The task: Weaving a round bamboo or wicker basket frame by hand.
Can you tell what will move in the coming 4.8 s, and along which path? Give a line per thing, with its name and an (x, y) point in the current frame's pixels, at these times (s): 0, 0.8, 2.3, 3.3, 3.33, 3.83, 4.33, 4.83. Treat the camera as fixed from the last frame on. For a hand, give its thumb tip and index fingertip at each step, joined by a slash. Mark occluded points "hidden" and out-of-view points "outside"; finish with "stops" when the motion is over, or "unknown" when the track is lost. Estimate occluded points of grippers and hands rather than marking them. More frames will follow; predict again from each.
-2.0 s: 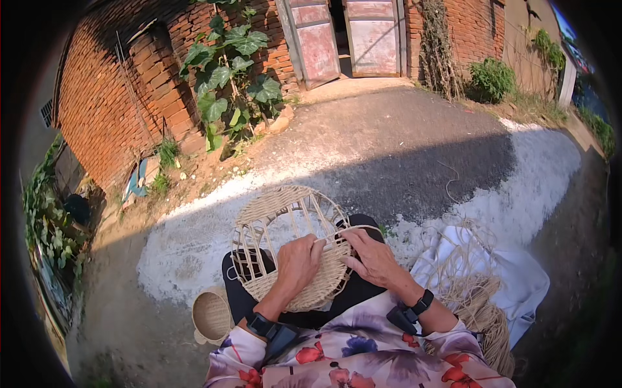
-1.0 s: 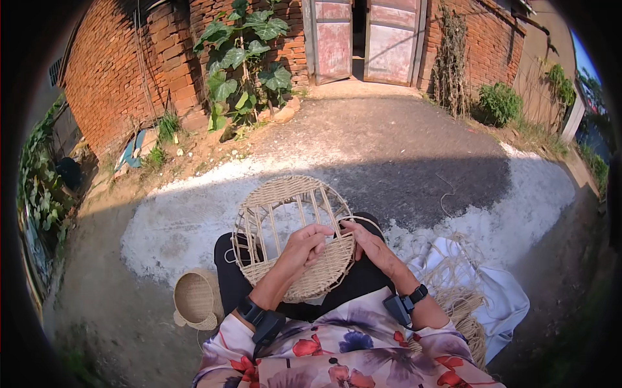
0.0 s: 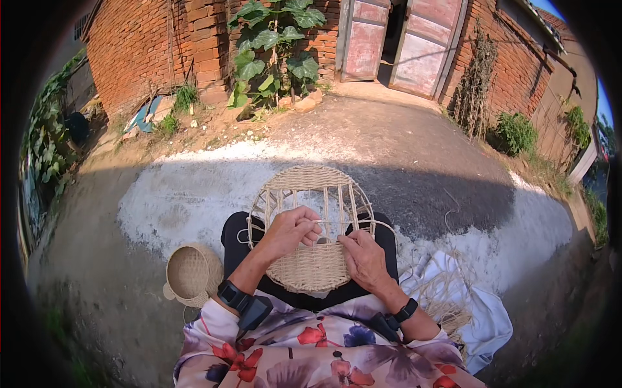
long beige weaving strand: (358, 221) (357, 215) (331, 223) (353, 224) (352, 224) (239, 244) (234, 256) (239, 273)
left hand: (313, 224)/(317, 221) (326, 227)/(329, 210) (268, 234)/(268, 220) (274, 220)/(276, 215) (275, 222)/(277, 216) (211, 233)/(216, 225) (197, 243)/(192, 237) (182, 256)/(180, 255)
right hand: (348, 252)/(342, 239) (340, 246)/(338, 237) (310, 252)/(308, 242) (280, 260)/(283, 250) (280, 261)/(283, 251) (285, 258)/(285, 250) (299, 247)/(293, 238) (313, 243)/(306, 237)

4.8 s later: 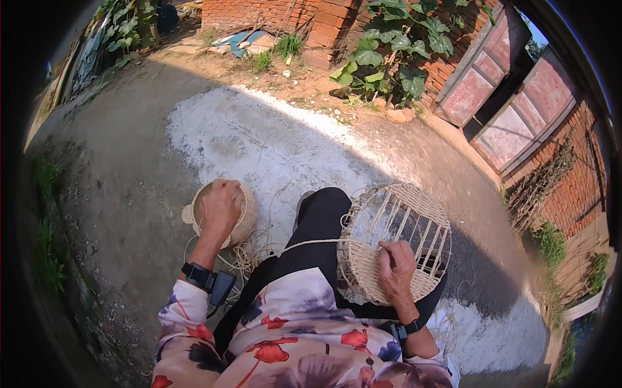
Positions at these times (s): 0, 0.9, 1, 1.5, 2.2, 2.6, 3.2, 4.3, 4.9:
round half-woven wicker basket frame: (396, 243) (396, 244) (397, 243) (399, 242) (388, 231) (385, 230) (383, 229) (383, 227) (390, 232)
long beige weaving strand: (296, 243) (301, 223) (302, 225) (301, 247) (325, 239) (391, 244) (407, 252) (398, 256) (404, 252)
left hand: (245, 195)/(242, 193) (348, 238)/(345, 237) (347, 240)/(344, 239) (344, 257)/(349, 240) (325, 212)/(329, 209) (347, 214)/(344, 225) (350, 215)/(348, 224) (337, 218)/(338, 217) (343, 239)/(346, 230)
right hand: (385, 253)/(384, 246) (387, 253)/(385, 247) (387, 253)/(386, 247) (364, 239)/(361, 223) (352, 233)/(350, 222) (436, 260)/(437, 254) (454, 264)/(458, 253) (383, 249)/(389, 253) (381, 241)/(389, 246)

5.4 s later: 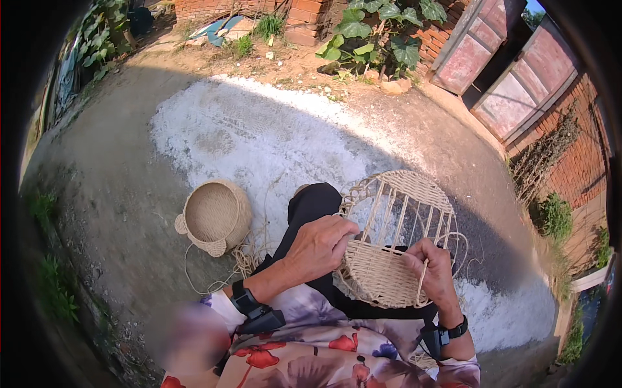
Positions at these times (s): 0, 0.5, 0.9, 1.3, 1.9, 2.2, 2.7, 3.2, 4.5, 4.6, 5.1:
round half-woven wicker basket frame: (397, 239) (400, 245) (404, 251) stops
long beige weaving strand: (426, 264) (439, 272) (442, 258) (441, 265) (353, 246) (336, 256) (363, 238) (358, 236) (391, 250) (399, 258) (417, 265)
left hand: (343, 232)/(348, 226) (337, 220)/(340, 214) (339, 250)/(343, 245) (347, 253)/(352, 245) (348, 238)/(342, 238) (347, 245)/(345, 242) (356, 245)/(351, 247) (354, 237)/(351, 233) (350, 244)/(346, 246) (351, 242)/(347, 247) (314, 218)/(318, 217)
right hand: (405, 259)/(410, 259) (472, 272)/(476, 269) (412, 264)/(415, 253) (392, 254)/(393, 250) (338, 269)/(340, 245) (339, 275)/(341, 258) (373, 241)/(372, 235) (370, 245)/(370, 241) (409, 263)/(388, 251) (409, 256)/(392, 255) (419, 258)/(404, 266)

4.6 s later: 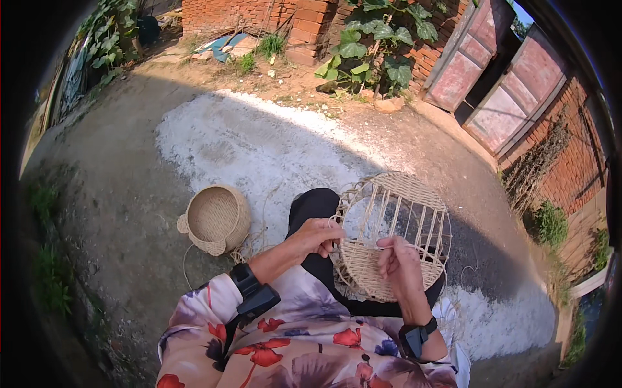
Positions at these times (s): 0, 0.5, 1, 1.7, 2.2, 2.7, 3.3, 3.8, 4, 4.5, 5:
long beige weaving strand: (389, 245) (406, 253) (406, 252) (420, 252) (384, 224) (402, 240) (408, 284) (386, 284) (395, 266) (418, 232) (364, 223)
left hand: (344, 232)/(341, 238) (311, 209)/(315, 210) (337, 243)/(347, 239) (359, 248)/(353, 248) (357, 248)/(346, 247) (354, 261)/(344, 245) (377, 247)/(373, 245) (374, 249)/(370, 245) (379, 248)/(377, 244) (398, 250)/(390, 248) (397, 265)/(388, 254)
right hand: (397, 242)/(382, 243) (407, 246)/(394, 256) (407, 245)/(394, 257) (404, 244)/(395, 247) (358, 223)/(358, 221) (375, 236)/(378, 221) (424, 220)/(418, 222) (388, 238)/(392, 228) (432, 250)/(436, 248) (423, 225)/(418, 224) (405, 239)/(408, 230)

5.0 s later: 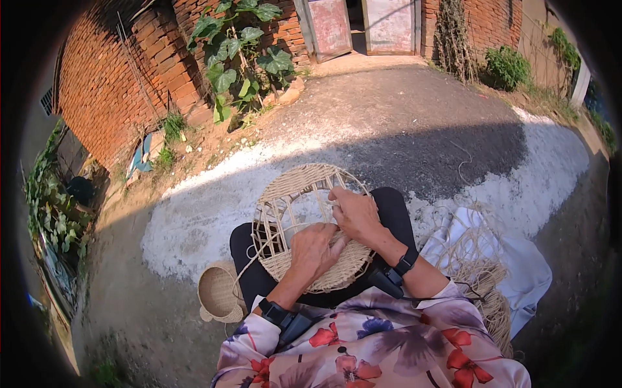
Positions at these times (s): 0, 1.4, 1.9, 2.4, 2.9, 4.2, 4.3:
long beige weaving strand: (292, 227) (395, 212) (388, 212) (432, 198) (411, 236) (398, 232) (398, 231)
left hand: (346, 239)/(334, 234) (363, 229)/(360, 226) (369, 238)/(362, 227) (373, 231)/(366, 219) (362, 218)/(352, 218) (369, 230)/(362, 221) (369, 229)/(362, 221)
right hand: (339, 210)/(336, 200) (374, 223)/(372, 219) (376, 216)/(378, 210) (473, 184)/(473, 174) (431, 210)/(426, 213) (371, 224)/(378, 221) (371, 223)/(378, 221)

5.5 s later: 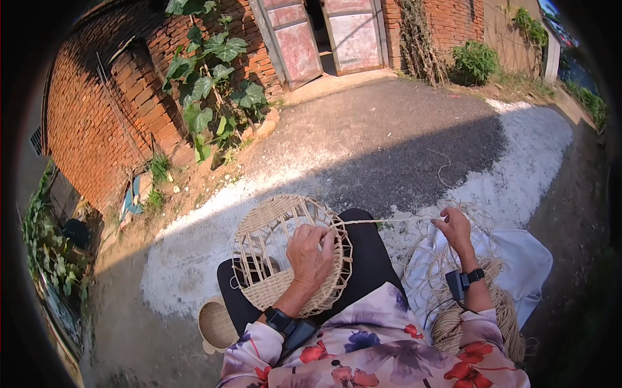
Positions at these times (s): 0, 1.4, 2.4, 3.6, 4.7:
long beige weaving strand: (389, 220) (342, 219) (340, 229) (324, 227) (307, 240)
left hand: (333, 235)/(329, 238) (322, 248)/(314, 230) (301, 238)/(300, 236) (276, 252)/(268, 240) (262, 268)/(259, 266)
right hand: (435, 220)/(444, 218) (332, 262)/(335, 240) (336, 258)/(338, 241) stops

